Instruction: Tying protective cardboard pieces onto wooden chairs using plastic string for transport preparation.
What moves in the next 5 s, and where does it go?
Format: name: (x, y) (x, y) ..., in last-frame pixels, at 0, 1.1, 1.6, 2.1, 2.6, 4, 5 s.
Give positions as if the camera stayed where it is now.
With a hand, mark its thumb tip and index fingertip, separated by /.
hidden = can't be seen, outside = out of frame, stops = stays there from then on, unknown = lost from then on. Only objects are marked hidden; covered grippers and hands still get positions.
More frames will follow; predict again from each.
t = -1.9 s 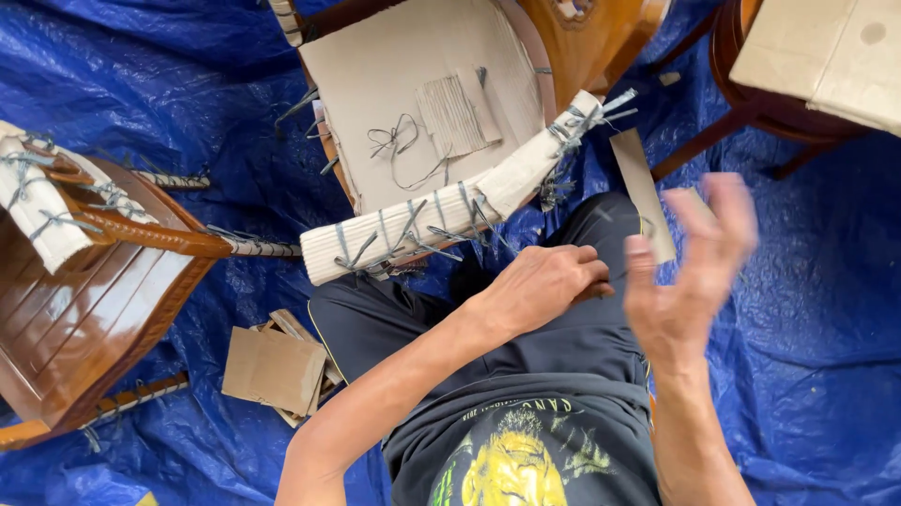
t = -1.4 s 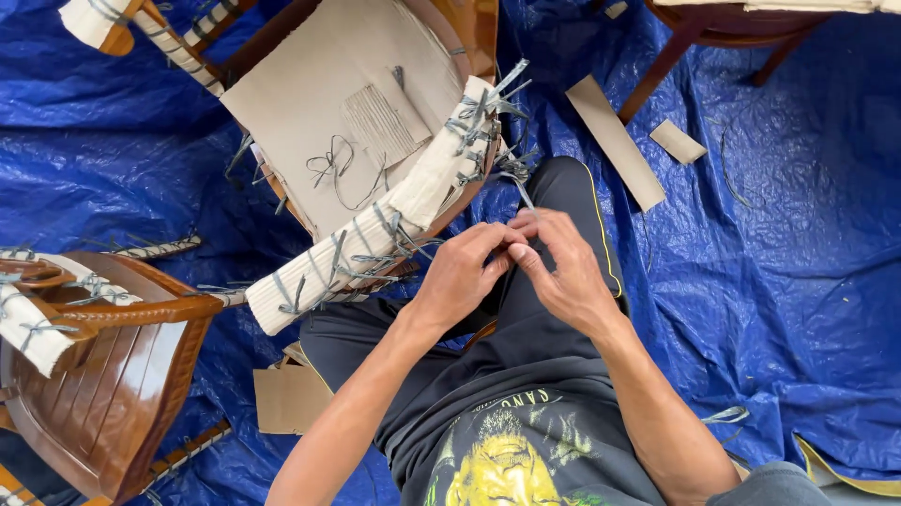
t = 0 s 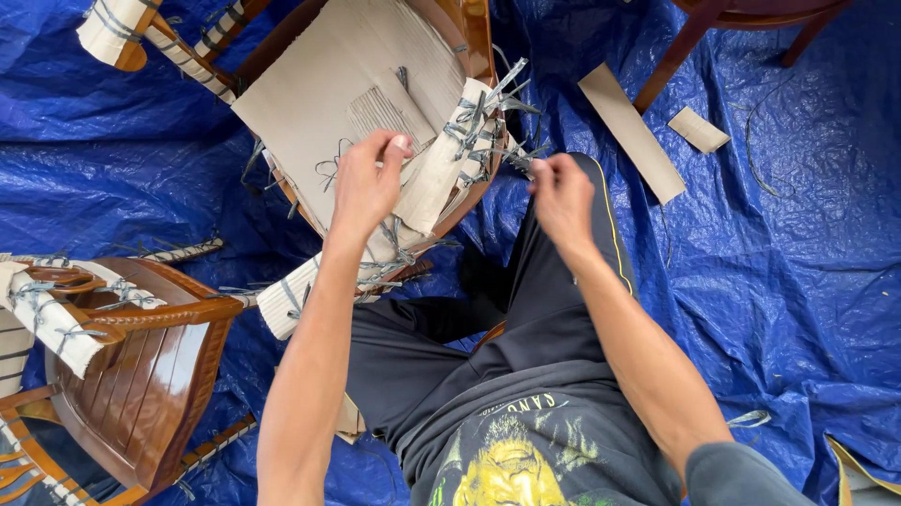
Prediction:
grey plastic string: (518, 162) (470, 183) (483, 177) (473, 166) (487, 169) (476, 181) (464, 174)
left hand: (400, 137)/(406, 144) (418, 167)/(427, 148) (462, 201)/(464, 191) (444, 173)/(456, 142) (430, 189)/(451, 157) (456, 157)/(449, 165) (418, 116)/(419, 128)
right hand: (537, 159)/(538, 172) (475, 186)/(465, 164) (462, 169)/(454, 147) (467, 181)/(461, 180) (463, 174)/(445, 171) (459, 172)/(465, 166) (494, 186)/(500, 192)

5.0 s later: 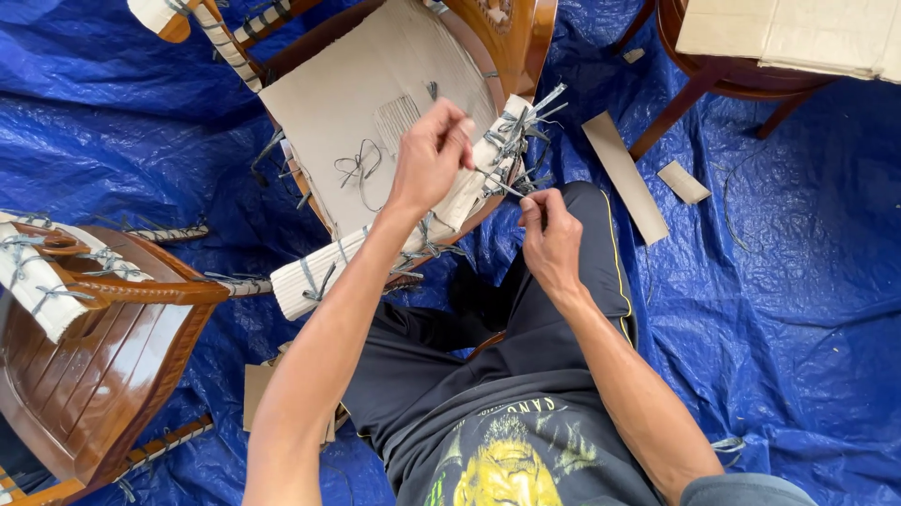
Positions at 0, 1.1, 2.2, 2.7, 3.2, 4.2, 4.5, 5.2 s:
grey plastic string: (500, 183) (509, 167) (503, 178) (495, 181) (492, 177) hidden hidden hidden
small corrugated cardboard piece: (401, 121) (401, 121) (401, 121) (401, 121) (401, 121) (401, 121) (409, 139) (375, 89)
left hand: (470, 121)/(467, 133) (489, 166)/(484, 163) (489, 175)/(483, 159) (487, 169)/(492, 164) (468, 150)/(470, 151) (422, 179)/(423, 178) (476, 205)/(482, 183) (373, 92)/(374, 98)
right hand: (525, 199)/(528, 205) (503, 176)/(502, 175) (494, 174)/(500, 168) (497, 169)/(509, 170) (507, 206)/(519, 200) (450, 102)/(462, 126) stops

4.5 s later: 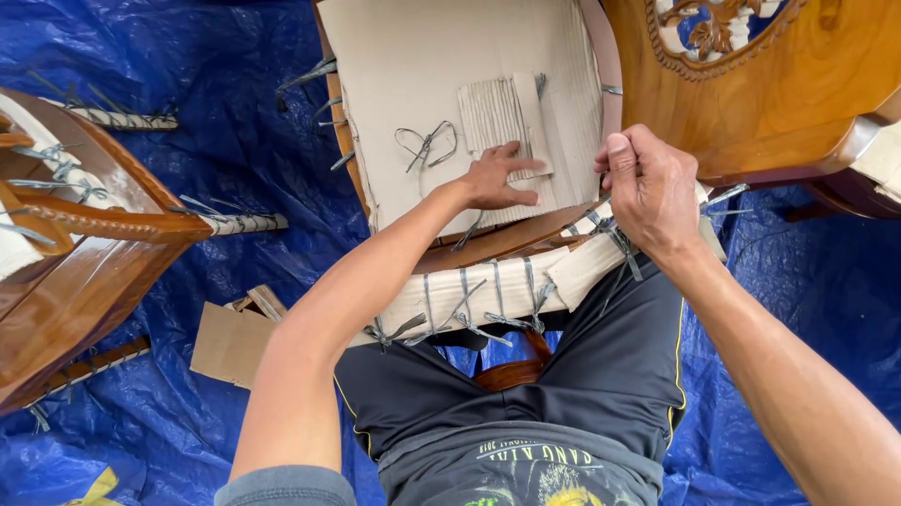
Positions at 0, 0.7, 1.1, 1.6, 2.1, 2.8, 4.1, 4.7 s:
grey plastic string: (472, 228) (472, 228) (472, 228) (514, 157) (561, 170) (829, 371) (674, 356) (702, 384)
small corrugated cardboard piece: (503, 124) (482, 41) (490, 66) stops
left hand: (535, 210)/(544, 180) (467, 33)/(462, 41) (429, 82)/(418, 80) (501, 189)/(481, 180) (533, 114)/(525, 122) (661, 304)/(644, 245) (608, 285)/(614, 223) (590, 192)/(555, 185)
right hand: (611, 135)/(606, 162) (609, 129)/(610, 158) (608, 132)/(613, 158) (601, 134)/(608, 162) (608, 122)/(608, 146) (722, 294)/(696, 292) (577, 246)/(557, 253) (583, 235)/(575, 249)

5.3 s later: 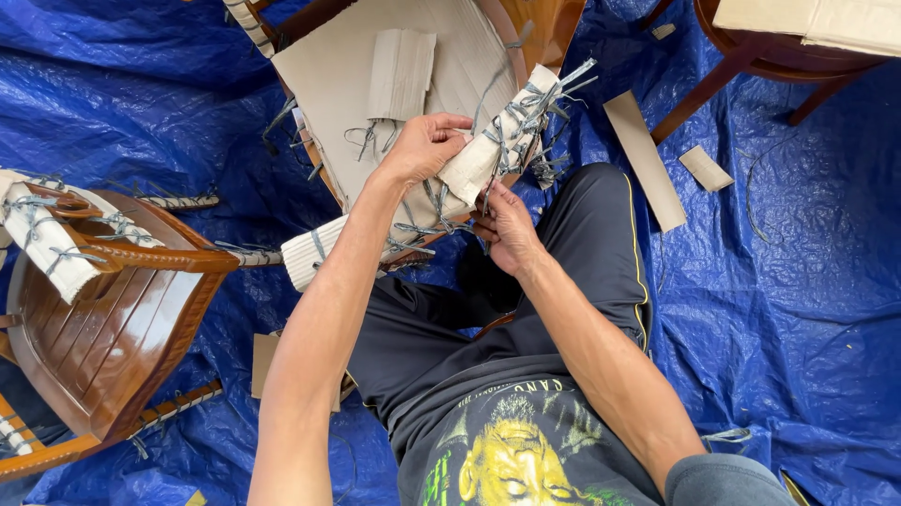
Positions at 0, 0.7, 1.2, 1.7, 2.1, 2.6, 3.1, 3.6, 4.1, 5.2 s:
grey plastic string: (479, 119) (461, 108) (462, 150) (473, 141) (460, 143) (454, 152) (478, 153) (482, 171) stops
left hand: (468, 141)/(473, 129) (469, 139)/(466, 138) (453, 142)/(450, 136) (480, 162)/(478, 151) (461, 146)/(461, 138) (466, 187)/(465, 178) (458, 125)/(465, 128) (460, 145)/(446, 160) (464, 138)/(458, 145) (466, 126)/(461, 129)
right hand: (480, 188)/(479, 190) (476, 227)/(464, 240) (503, 163)/(497, 183) (486, 130)/(488, 152) (467, 164)/(466, 151) (467, 154)/(468, 146) (471, 164)/(463, 165) (469, 167)/(475, 157) (472, 169)/(482, 167) (489, 188)/(490, 190)

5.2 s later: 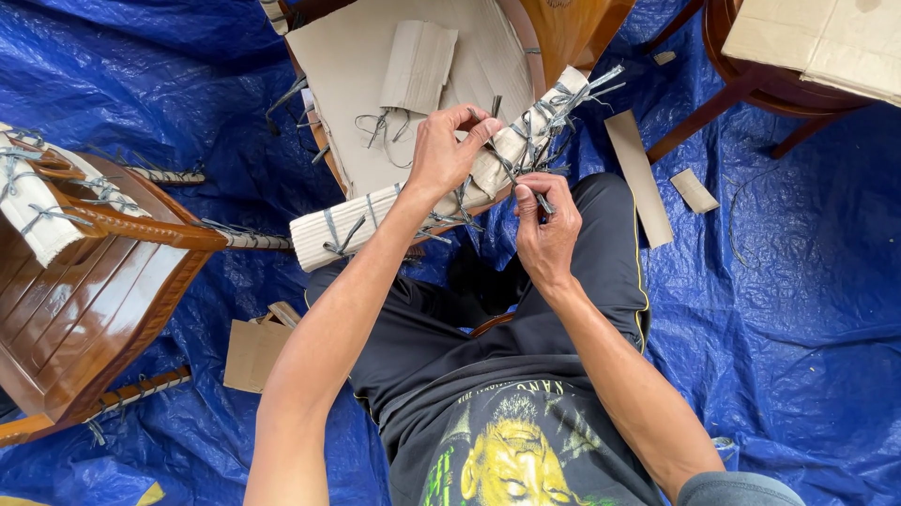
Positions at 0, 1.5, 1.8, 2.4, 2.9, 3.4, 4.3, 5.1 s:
left hand: (498, 122)/(490, 126) (504, 161)/(505, 148) (486, 162)/(484, 155) (505, 169)/(490, 168) (496, 158)/(512, 143) (504, 168)/(498, 147) (505, 165)/(508, 157) (480, 148)/(489, 136)
right hand: (518, 184)/(518, 187) (508, 168)/(513, 163) (506, 170)/(505, 159) (506, 164)/(505, 155) (506, 166)/(504, 157) (514, 171)/(511, 151) (514, 162)/(524, 157) (583, 136)/(571, 141)

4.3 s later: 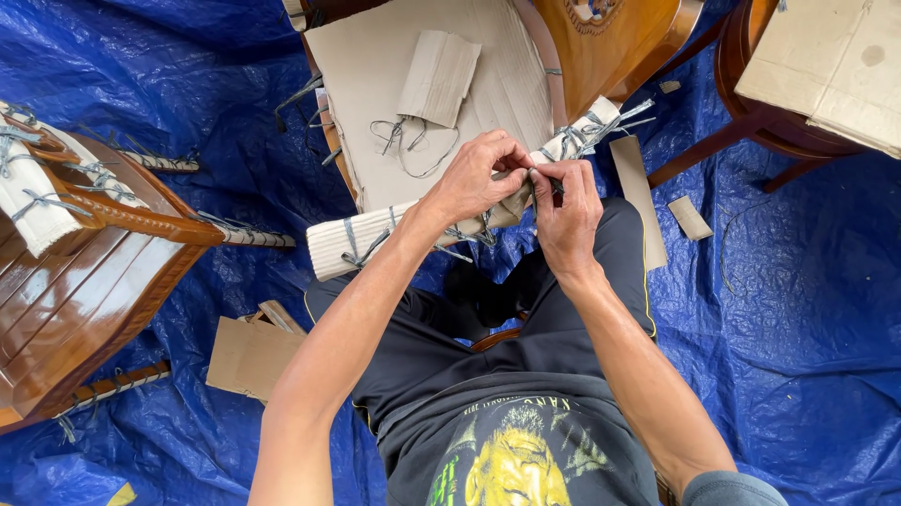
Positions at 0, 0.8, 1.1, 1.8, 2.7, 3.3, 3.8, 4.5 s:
small corrugated cardboard piece: (439, 77) (439, 77) (439, 77) (448, 90) (432, 85) (423, 86) stops
large cardboard sheet: (428, 96) (428, 96) (428, 96) (428, 96) (428, 96) (428, 96) (428, 96) (443, 129)
left hand: (523, 174)/(527, 167) (499, 156)/(508, 144) (436, 88)/(436, 76) (440, 131)/(410, 101) (424, 100)/(378, 74) (366, 164)/(356, 150) (393, 174)/(374, 144) (417, 170)/(412, 138)
right hand: (534, 172)/(545, 168) (608, 152)/(595, 157) (520, 74)/(529, 90) (507, 80)/(524, 101) (525, 87)/(541, 110) (527, 83)/(541, 101) (516, 112)/(535, 119) (526, 134)/(563, 91)

